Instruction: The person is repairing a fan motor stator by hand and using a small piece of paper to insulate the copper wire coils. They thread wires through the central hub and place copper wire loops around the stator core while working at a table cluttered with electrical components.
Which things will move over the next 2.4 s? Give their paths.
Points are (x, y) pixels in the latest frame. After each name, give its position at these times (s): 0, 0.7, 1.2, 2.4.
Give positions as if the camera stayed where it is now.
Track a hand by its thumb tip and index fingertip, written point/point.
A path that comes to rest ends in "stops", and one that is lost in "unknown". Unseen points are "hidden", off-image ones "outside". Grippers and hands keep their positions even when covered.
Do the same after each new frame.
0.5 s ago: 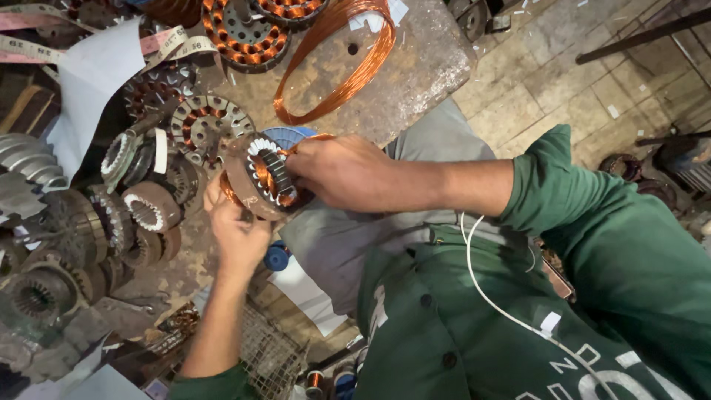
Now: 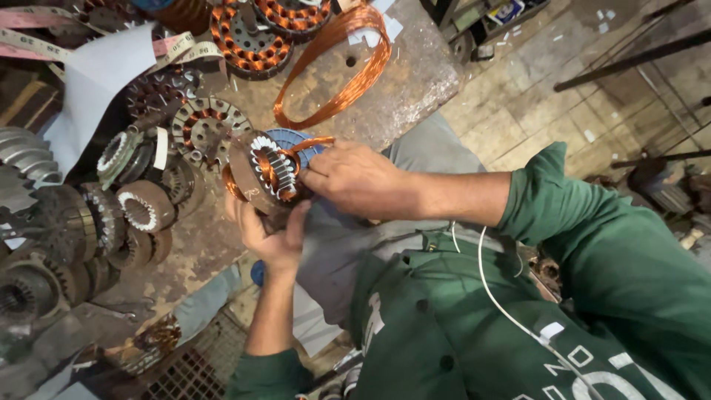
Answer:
partly inserted copper wire coil: (312, 146) (306, 163) (324, 149) (330, 144)
left hand: (307, 201)/(257, 179) (306, 202)/(274, 186) (307, 201)/(251, 182) (266, 162)/(262, 145)
right hand: (328, 194)/(314, 181) (333, 177)/(323, 156) (294, 170)/(289, 139) (298, 170)/(289, 144)

